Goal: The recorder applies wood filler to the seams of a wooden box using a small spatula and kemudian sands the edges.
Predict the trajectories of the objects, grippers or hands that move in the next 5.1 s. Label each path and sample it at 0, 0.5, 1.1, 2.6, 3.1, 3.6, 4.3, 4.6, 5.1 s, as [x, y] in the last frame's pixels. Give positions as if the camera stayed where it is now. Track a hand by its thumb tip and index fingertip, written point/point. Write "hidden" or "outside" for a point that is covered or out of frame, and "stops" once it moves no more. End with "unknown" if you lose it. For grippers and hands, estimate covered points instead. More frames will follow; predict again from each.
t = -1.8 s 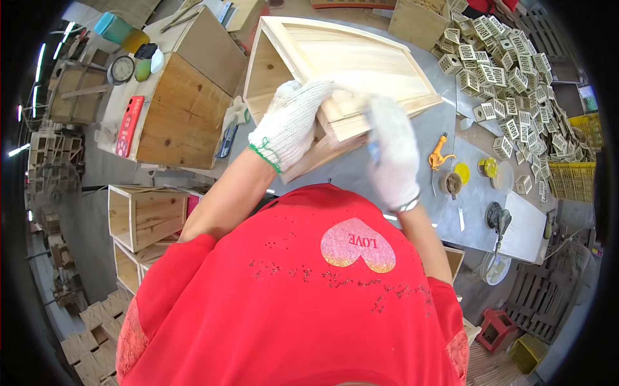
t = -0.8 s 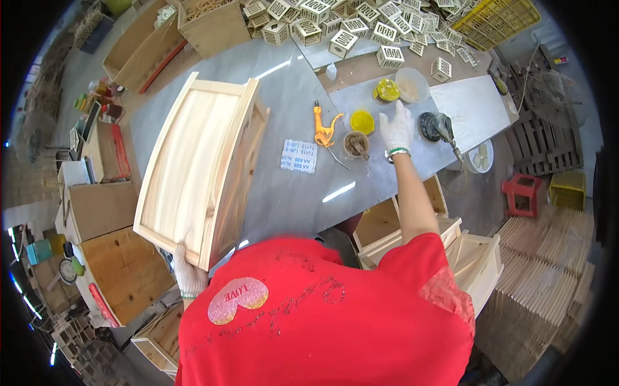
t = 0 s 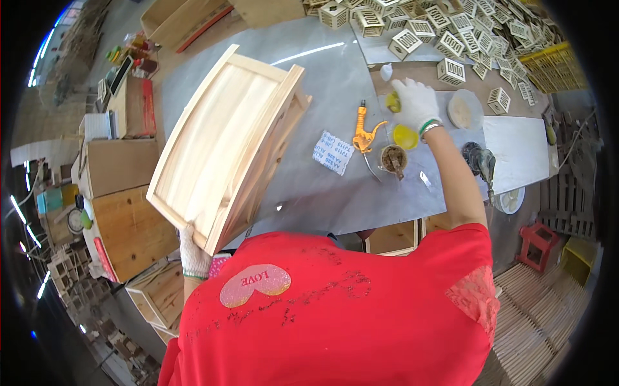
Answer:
blue-printed sandpaper piece: [333, 152] [333, 152] [333, 152] [333, 152] [368, 136] [383, 109] stops
jar of dark filler: [395, 102] [326, 121] [329, 143] [303, 186] [312, 181] [332, 176] [329, 180] stops
stained yellow lid: [395, 98] [324, 117] [326, 139] [343, 176] [364, 187] stops
left hand: [190, 225]/[196, 213] [194, 225]/[200, 213] [195, 236]/[172, 223] [310, 202]/[299, 171] [319, 199]/[310, 171] [331, 189]/[326, 162] [340, 200]/[343, 199] [369, 174]/[370, 174] [383, 142]/[383, 144]
right hand: [398, 110]/[397, 88] [330, 131]/[324, 105] [326, 153]/[328, 122] [349, 169]/[356, 166] [370, 183]/[381, 179] [397, 169]/[406, 175] [403, 169]/[403, 171] [399, 185]/[395, 185] [394, 182]/[392, 186]

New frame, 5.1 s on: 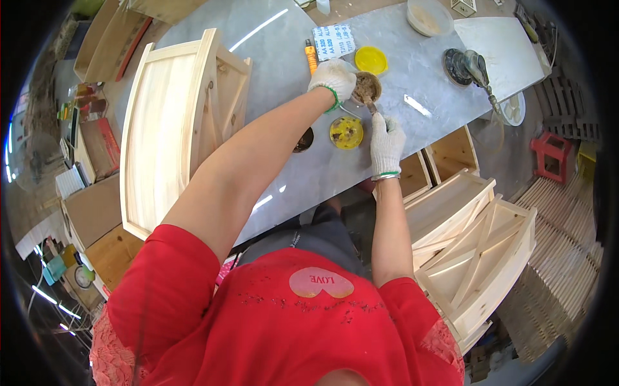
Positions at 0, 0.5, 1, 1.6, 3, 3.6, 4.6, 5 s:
small metal spatula: [371, 105] [388, 106] [375, 113] [393, 138] hidden [301, 139] [196, 222] [197, 225]
cup of tan filler: [366, 88] [367, 89] [370, 94] [376, 98] stops
left hand: [348, 77]/[349, 80] [351, 79]/[344, 80] [354, 78]/[348, 83] [363, 85]/[355, 88] [182, 182]/[183, 162] [160, 204]/[158, 184] [188, 246]/[192, 236] [191, 246]/[193, 236]
right hand: [376, 116]/[376, 122] [387, 122]/[395, 115] [374, 133]/[380, 120] [390, 156]/[398, 145] [303, 135]/[306, 132] [313, 131]/[314, 129] [222, 235]/[201, 234] [221, 239]/[202, 237]

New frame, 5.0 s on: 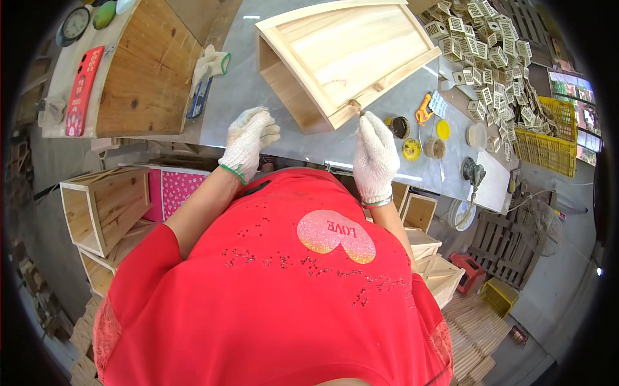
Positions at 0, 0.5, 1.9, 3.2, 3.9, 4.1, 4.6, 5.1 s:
small metal spatula: [357, 108] [350, 113] [352, 115] [352, 112] [347, 117] [351, 113] [360, 105] hidden
left hand: [265, 115]/[266, 110] [263, 119]/[264, 113] [253, 121]/[254, 117] [249, 124]/[251, 121] stops
right hand: [359, 135]/[360, 119] [353, 141]/[352, 126] [350, 140]/[352, 124] [345, 141]/[346, 124] [348, 141]/[352, 126] [353, 138]/[357, 122] [357, 130]/[361, 115] [355, 133]/[356, 118]

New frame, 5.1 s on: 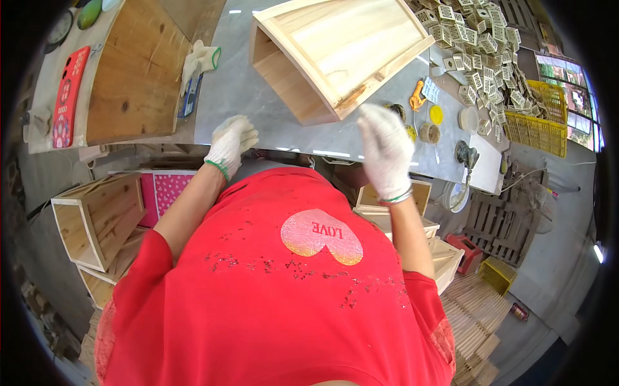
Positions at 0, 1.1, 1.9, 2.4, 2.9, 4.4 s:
small metal spatula: hidden [367, 81] [352, 113] [356, 102] [362, 97] hidden
left hand: [244, 120]/[244, 117] [220, 131]/[222, 130] [226, 127]/[227, 126] [226, 129]/[226, 129] [225, 129]/[227, 129] [220, 137]/[223, 137]
right hand: [361, 123]/[362, 108] [374, 73]/[374, 75] [360, 135]/[359, 119] [353, 132]/[353, 114] [358, 128]/[360, 110] [358, 81]/[358, 80]

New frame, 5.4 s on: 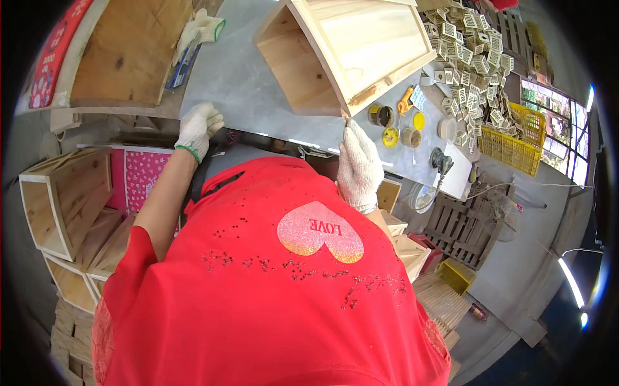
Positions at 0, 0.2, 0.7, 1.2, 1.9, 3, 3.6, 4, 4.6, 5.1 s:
small metal spatula: [346, 116] [362, 104] [352, 107] [350, 114] [377, 94] hidden hidden hidden [351, 108] [367, 91]
left hand: [209, 106]/[211, 106] [210, 106]/[210, 106] [213, 111]/[214, 111] [229, 114]/[230, 112] [293, 156]/[295, 155] [259, 172]/[257, 168] [258, 125]/[256, 131] [258, 133]/[257, 138] [249, 128]/[249, 133] [249, 125]/[249, 129]
right hand: [345, 145]/[349, 128] [356, 133]/[363, 116] [350, 132]/[356, 116] [349, 137]/[354, 122] [374, 114]/[377, 102] [366, 119]/[372, 105] [379, 115]/[385, 103] [360, 130]/[366, 116] [345, 134]/[351, 118] [379, 89]/[378, 87]

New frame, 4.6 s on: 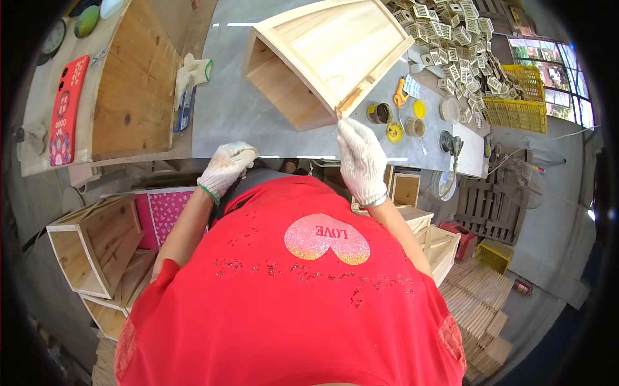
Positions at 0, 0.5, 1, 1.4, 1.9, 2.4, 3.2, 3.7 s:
small metal spatula: [339, 114] [348, 95] [348, 102] [345, 107] [351, 103] [339, 112] [345, 106] [358, 93]
left hand: [255, 154]/[257, 158] [255, 151]/[257, 154] [249, 157]/[252, 159] [250, 156]/[253, 158] [251, 155]/[254, 158] [269, 149]/[270, 150] [277, 152]/[279, 153] [273, 152]/[275, 153]
right hand: [340, 139]/[341, 123] [358, 90]/[358, 88] [362, 94]/[359, 94] [353, 127]/[353, 113] [352, 126]/[354, 112] [345, 128]/[348, 112] [340, 136]/[345, 117] [358, 117]/[361, 102]

